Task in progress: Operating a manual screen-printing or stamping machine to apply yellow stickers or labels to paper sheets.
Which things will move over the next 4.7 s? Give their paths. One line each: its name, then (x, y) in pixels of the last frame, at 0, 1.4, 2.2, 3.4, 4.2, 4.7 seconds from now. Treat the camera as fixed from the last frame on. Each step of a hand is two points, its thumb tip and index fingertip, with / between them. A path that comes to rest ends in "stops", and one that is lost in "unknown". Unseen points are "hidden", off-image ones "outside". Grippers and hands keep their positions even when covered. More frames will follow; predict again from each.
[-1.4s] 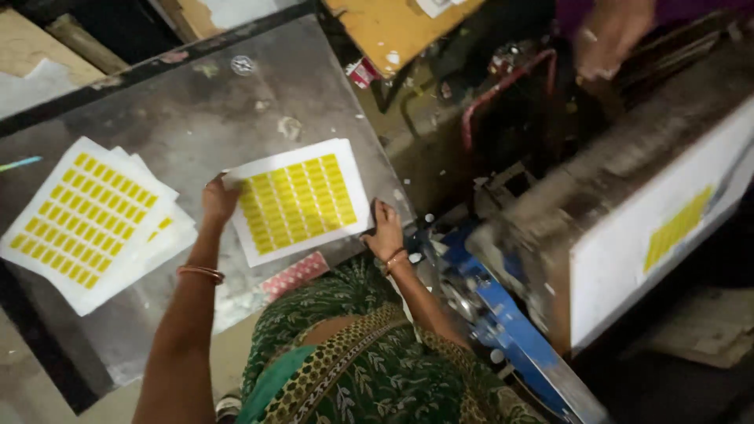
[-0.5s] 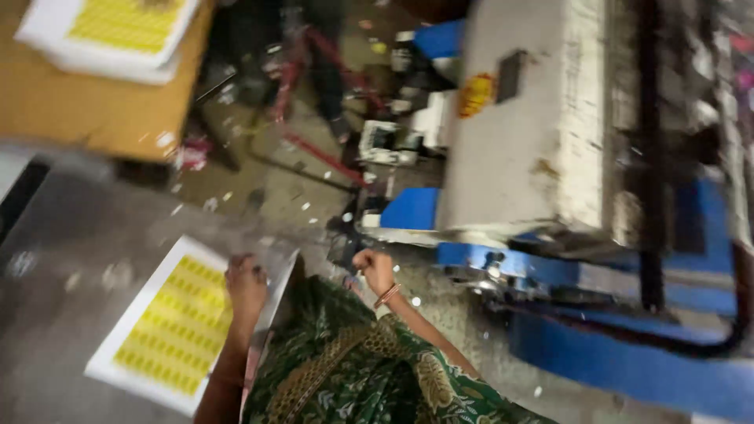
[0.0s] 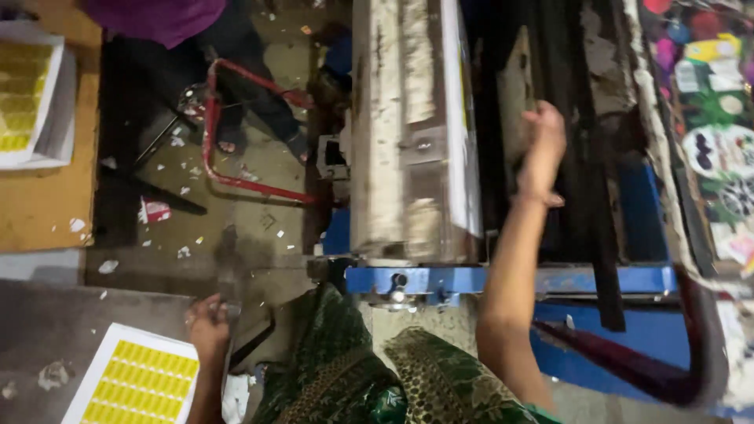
yellow label sheet: (464, 100) (165, 358) (131, 398) hidden hidden hidden
yellow label sheet: hidden hidden hidden (150, 379) (145, 380) (159, 343)
left hand: (222, 306)/(215, 297) (86, 402)/(73, 392) (235, 313)/(230, 302) (95, 402)/(84, 408) (108, 388)/(89, 384) (233, 312)/(233, 306)
right hand: (539, 115)/(529, 110) (221, 340)/(207, 315) (456, 239)/(443, 245) (219, 355)/(197, 320) (249, 341)/(241, 327) (467, 234)/(452, 241)

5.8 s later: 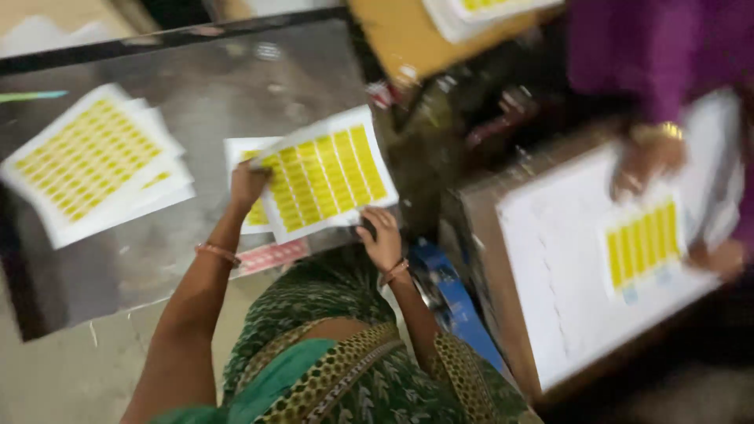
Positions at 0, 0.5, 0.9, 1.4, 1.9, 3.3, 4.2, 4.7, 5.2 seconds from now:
yellow label sheet: (326, 177) (301, 198) (298, 199) (281, 187) (281, 187) hidden hidden hidden hidden
yellow label sheet: (642, 244) hidden hidden hidden (667, 289) (305, 202) (273, 189) (273, 189) hidden
yellow label sheet: outside outside outside outside outside outside outside (432, 168) (295, 193)
left hand: (269, 168)/(268, 166) (141, 142)/(100, 121) (129, 145)/(92, 119) (384, 208)/(386, 195) (427, 249)/(429, 243) (257, 164)/(252, 146) (358, 223)/(368, 217) (374, 184)/(372, 180) (251, 165)/(241, 149)
right hand: (355, 228)/(360, 211) (336, 241)/(338, 222) (342, 242)/(347, 224) (515, 289)/(500, 291) (598, 287)/(619, 299) (366, 236)/(369, 219) (636, 346)/(658, 335) (391, 241)/(412, 216) (337, 248)/(361, 213)

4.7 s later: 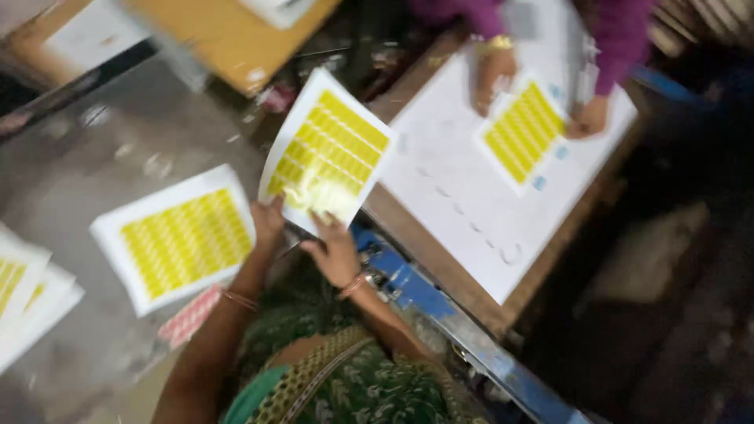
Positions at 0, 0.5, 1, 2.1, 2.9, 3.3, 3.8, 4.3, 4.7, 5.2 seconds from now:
yellow label sheet: (328, 155) (203, 236) (208, 240) (201, 248) hidden hidden hidden hidden hidden hidden
yellow label sheet: (524, 130) hidden hidden (572, 177) (209, 234) (225, 251) (199, 250) stops
yellow label sheet: (593, 202) (593, 202) (593, 202) (593, 202) (593, 202) (593, 202) (593, 202) (593, 202) (426, 145) (305, 219)
left hand: (281, 194)/(280, 191) (157, 226)/(139, 215) (153, 222)/(150, 213) (316, 244)/(317, 231) (152, 227)/(144, 220) (160, 241)/(154, 225) (244, 228)/(236, 212) (314, 248)/(312, 232) (323, 247)/(320, 239) (242, 235)/(236, 223)
right hand: (309, 243)/(319, 210) (274, 271)/(281, 227) (286, 259)/(291, 233) (497, 195)/(527, 194) (271, 263)/(271, 241) (286, 269)/(285, 242) (383, 254)/(382, 256) (676, 270)/(671, 265) (396, 233)/(427, 200) (256, 276)/(250, 256)

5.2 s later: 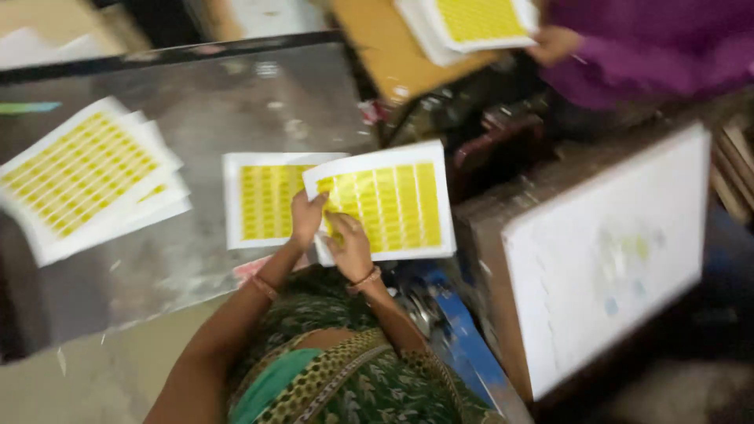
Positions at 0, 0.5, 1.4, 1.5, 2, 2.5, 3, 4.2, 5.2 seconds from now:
yellow label sheet: (383, 206) (301, 210) (279, 204) (279, 204) (279, 204) hidden hidden hidden hidden
glossy sheet with spaced yellow labels: (80, 174) (57, 172) (30, 92) (43, 83) (232, 177) (275, 222) (286, 211) (289, 213) hidden
yellow label sheet: (481, 16) (481, 16) (481, 16) (481, 16) (481, 16) (481, 16) (481, 16) (481, 16) (286, 214)
left hand: (330, 196)/(327, 183) (150, 161)/(120, 143) (61, 97)/(55, 91) (82, 100)/(77, 90) (232, 205)/(226, 197) (239, 205)/(232, 201) (250, 177)/(248, 159) (359, 243)/(363, 232) (243, 185)/(231, 167)
right hand: (333, 237)/(336, 217) (319, 241)/(320, 224) (305, 224)/(312, 211) (288, 222)/(294, 206) (299, 220)/(303, 211) (333, 235)/(345, 225) (340, 252)/(355, 228) (638, 323)/(639, 330) (333, 262)/(354, 229)

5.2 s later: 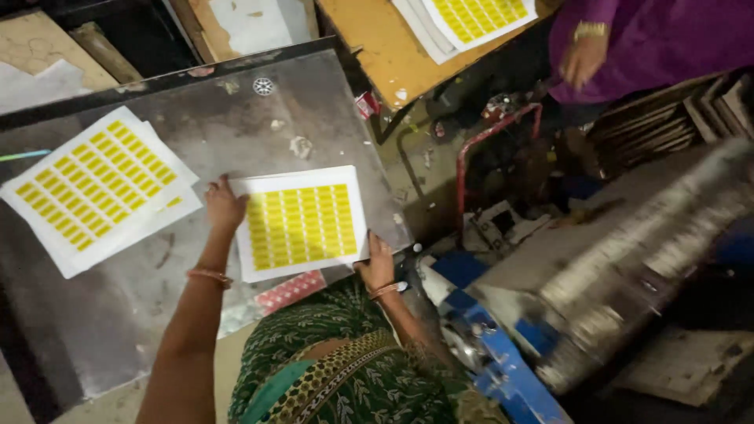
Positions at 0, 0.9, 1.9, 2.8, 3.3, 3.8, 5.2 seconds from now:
yellow label sheet: (302, 225) (344, 244) (344, 244) hidden hidden hidden hidden
yellow label sheet: hidden hidden (493, 183) (304, 230) (287, 231) stops
yellow label sheet: (477, 14) (477, 14) (477, 14) (477, 14) (477, 14) (477, 14) outside
left hand: (248, 195)/(233, 178) (330, 229)/(328, 213) (390, 263)/(393, 243) (240, 195)/(244, 185) (317, 214)/(315, 199) (391, 252)/(394, 238) (316, 224)/(316, 212)
right hand: (353, 266)/(372, 230) (479, 288)/(473, 290) (456, 246)/(460, 228) (359, 264)/(371, 239) (425, 286)/(429, 279) (740, 351)/(723, 339) (704, 326)/(721, 331)

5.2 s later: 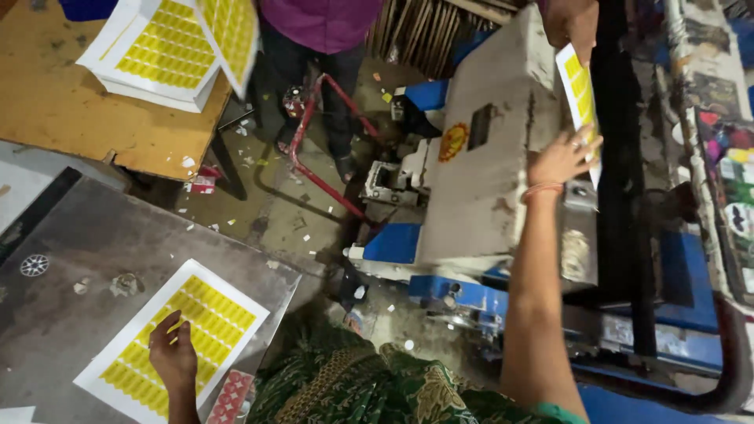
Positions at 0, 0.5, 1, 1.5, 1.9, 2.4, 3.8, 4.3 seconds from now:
yellow label sheet: (581, 108) (338, 219) (213, 299) (202, 341) (214, 325) (214, 325) hidden hidden
yellow label sheet: (226, 33) (226, 33) (226, 33) (226, 33) (226, 33) hidden (457, 141) (196, 251)
glossy sheet with spaced yellow labels: outside outside outside outside outside outside (175, 356) (175, 356)
left hand: (186, 322)/(176, 313) (320, 299)/(283, 263) (154, 360)/(132, 346) (116, 373)/(99, 373) (4, 399)/outside outside (261, 352)/(264, 343) (181, 324)/(176, 322)
right hand: (547, 146)/(559, 140) (367, 212)/(356, 207) (213, 325)/(204, 304) (248, 347)/(226, 320) (278, 315)/(272, 293) (291, 307)/(288, 289) (418, 178)/(442, 163) (272, 298)/(265, 277)

